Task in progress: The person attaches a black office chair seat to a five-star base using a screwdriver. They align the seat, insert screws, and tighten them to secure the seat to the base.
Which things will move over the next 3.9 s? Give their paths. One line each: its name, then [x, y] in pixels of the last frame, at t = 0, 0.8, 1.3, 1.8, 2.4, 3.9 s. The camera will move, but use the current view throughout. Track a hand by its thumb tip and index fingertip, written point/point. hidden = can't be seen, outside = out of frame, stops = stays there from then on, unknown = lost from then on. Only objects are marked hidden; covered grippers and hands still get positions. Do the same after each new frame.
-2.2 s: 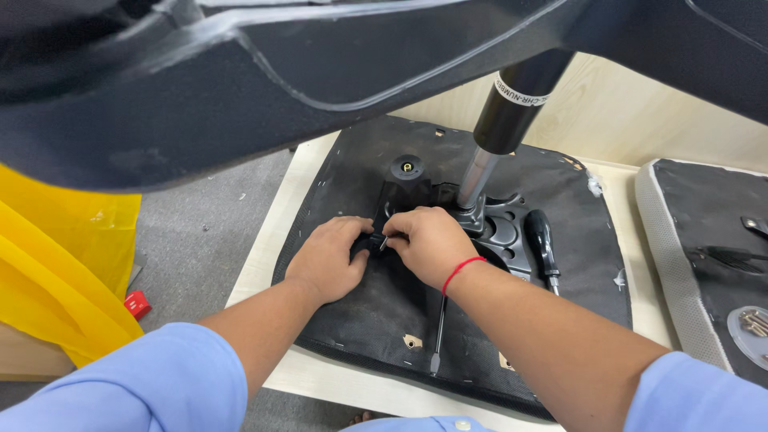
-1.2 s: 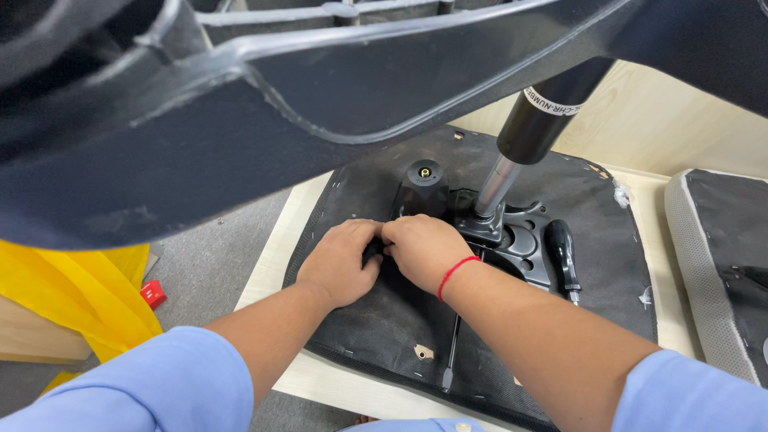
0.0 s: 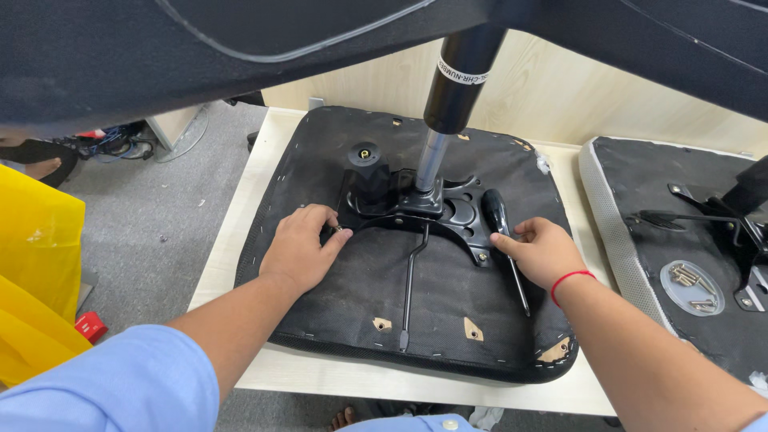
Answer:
black-handled screwdriver: [504, 240] [509, 240] [509, 238] [501, 222] [440, 180] [319, 160]
right hand: [495, 240]/[520, 233] [505, 241]/[503, 246] [507, 241]/[504, 246] [505, 214]/[504, 220] [449, 204]/[491, 109] [342, 172]/[341, 132]

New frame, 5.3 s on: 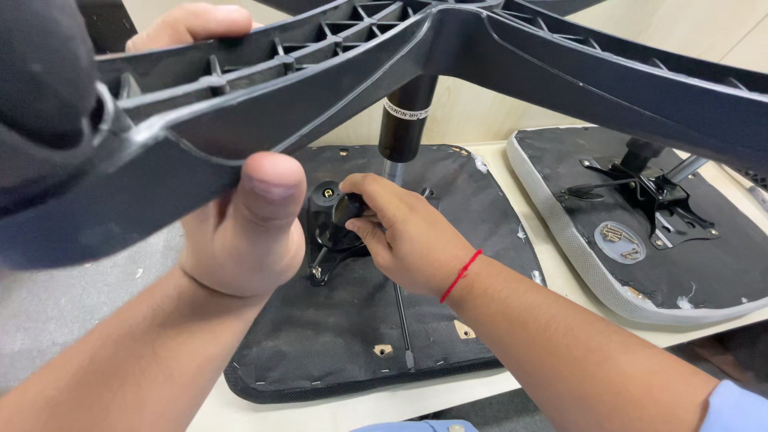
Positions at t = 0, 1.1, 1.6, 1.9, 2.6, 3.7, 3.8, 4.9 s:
black-handled screwdriver: [338, 226] [351, 213] [342, 222] [339, 220] [307, 216] [299, 221] [301, 222] [317, 224]
black five-star chair base: [444, 24] [385, 21] stops
left hand: [290, 182]/[235, 38] [294, 248]/[302, 234] [321, 282]/[321, 272] [320, 282]/[321, 272] [319, 282]/[322, 270] [323, 280]/[323, 273] [323, 280]/[323, 271] [334, 241]/[321, 211]
right hand: [352, 227]/[345, 190] [367, 215]/[372, 178] [356, 221]/[358, 184] [352, 219]/[349, 182] [310, 190]/[304, 172] [294, 198]/[297, 183] [294, 199]/[303, 186] [300, 206]/[331, 191]

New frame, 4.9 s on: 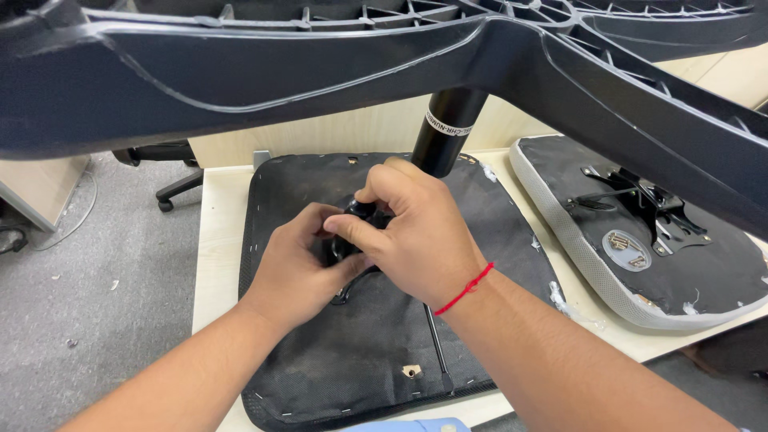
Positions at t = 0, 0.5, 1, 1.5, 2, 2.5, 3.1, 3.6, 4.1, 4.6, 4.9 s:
left hand: [365, 260]/[348, 227] [364, 260]/[355, 232] [359, 256]/[352, 228] [358, 249]/[349, 218] [359, 258]/[346, 231] [367, 263]/[348, 231] [349, 254]/[351, 225] [348, 252]/[356, 216] [357, 254]/[360, 232] [346, 258]/[348, 236] [365, 284]/[363, 240]
right hand: [337, 225]/[368, 209] [342, 221]/[355, 211] [346, 215]/[362, 201] [353, 211]/[356, 193] [342, 217]/[361, 207] [344, 225]/[363, 210] [348, 214]/[357, 195] [358, 207]/[375, 202] [349, 216]/[365, 204] [358, 204]/[377, 210] [336, 233]/[368, 232]

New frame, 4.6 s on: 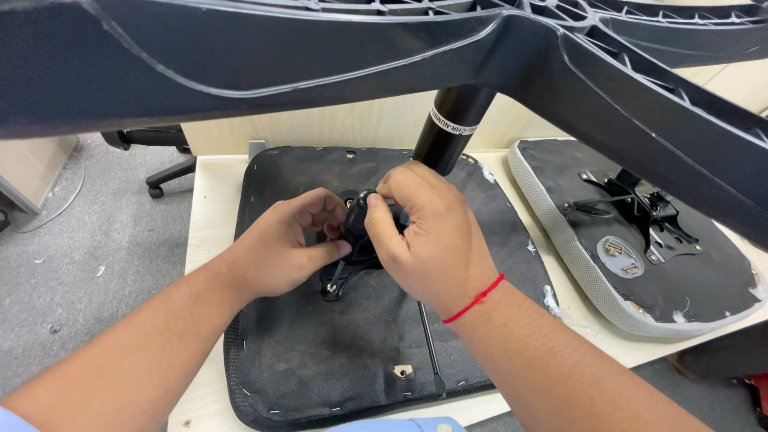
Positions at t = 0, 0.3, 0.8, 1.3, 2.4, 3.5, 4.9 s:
left hand: [348, 252]/[350, 229] [366, 279]/[365, 234] [355, 249]/[360, 223] [359, 252]/[341, 219] [366, 259]/[356, 236] [358, 250]/[365, 222] [351, 252]/[362, 220]
right hand: [365, 198]/[384, 205] [340, 226]/[373, 227] [359, 224]/[358, 192] [345, 221]/[342, 192] [342, 216]/[366, 208] [360, 205]/[374, 206] [354, 210]/[368, 202]

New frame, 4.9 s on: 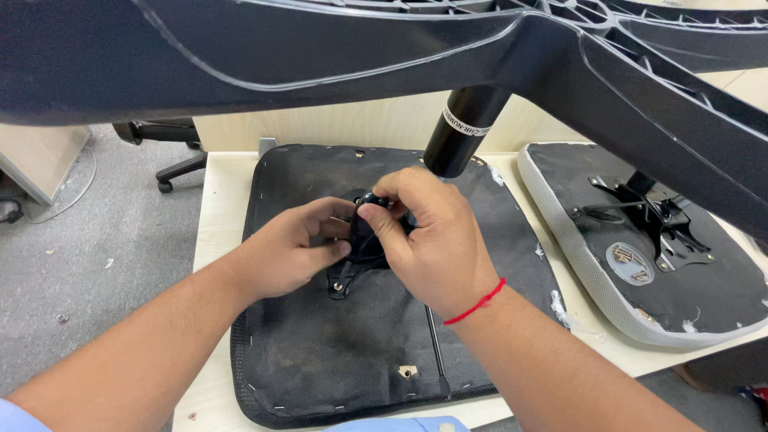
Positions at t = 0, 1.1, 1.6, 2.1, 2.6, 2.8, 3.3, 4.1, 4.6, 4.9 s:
black-handled screwdriver: [360, 234] [356, 229] [353, 231] [347, 230] [354, 228] [363, 217] [350, 224] [331, 230] [338, 230] [348, 220]
left hand: [356, 251]/[367, 219] [361, 251]/[358, 224] [362, 248]/[361, 218] [356, 247]/[354, 211] [362, 250]/[357, 226] [363, 258]/[358, 235] [354, 250]/[341, 204] [347, 251]/[346, 204] [346, 249]/[342, 213] [352, 256]/[343, 216]
right hand: [361, 209]/[375, 202] [363, 217]/[371, 198] [353, 216]/[364, 198] [346, 213]/[357, 195] [354, 210]/[369, 197] [342, 216]/[375, 205] [335, 220]/[349, 203] [327, 227]/[326, 206] [342, 213]/[333, 207] [329, 220]/[345, 206]

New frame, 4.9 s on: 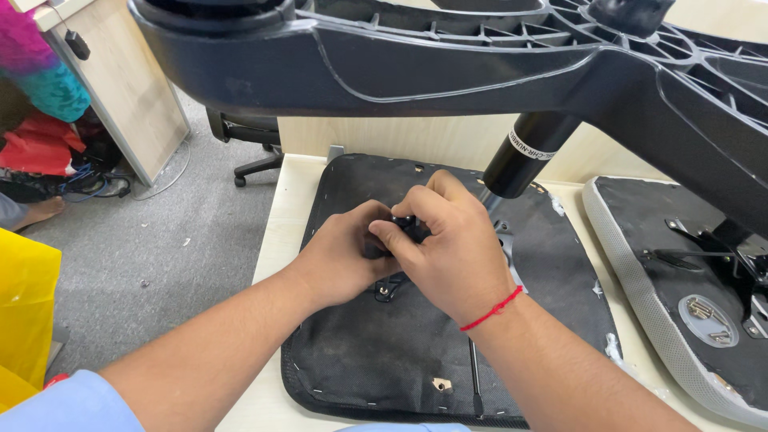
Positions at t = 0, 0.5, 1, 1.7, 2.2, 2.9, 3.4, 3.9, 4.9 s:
black-handled screwdriver: [400, 232] [402, 232] [400, 233] [399, 234] [401, 238] [398, 246] [402, 250] [409, 242] [419, 245]
left hand: [398, 267]/[394, 228] [403, 267]/[400, 231] [405, 267]/[403, 221] [401, 266]/[407, 223] [401, 265]/[402, 230] [385, 297]/[379, 295] [372, 269]/[380, 256] [414, 271]/[414, 251] [417, 268]/[414, 245]
right hand: [382, 229]/[399, 218] [381, 230]/[413, 224] [387, 231]/[404, 220] [398, 240]/[402, 214] [401, 224]/[413, 210] [393, 235]/[407, 220] [403, 231]/[416, 213] [411, 231]/[429, 220] [422, 227]/[432, 223]

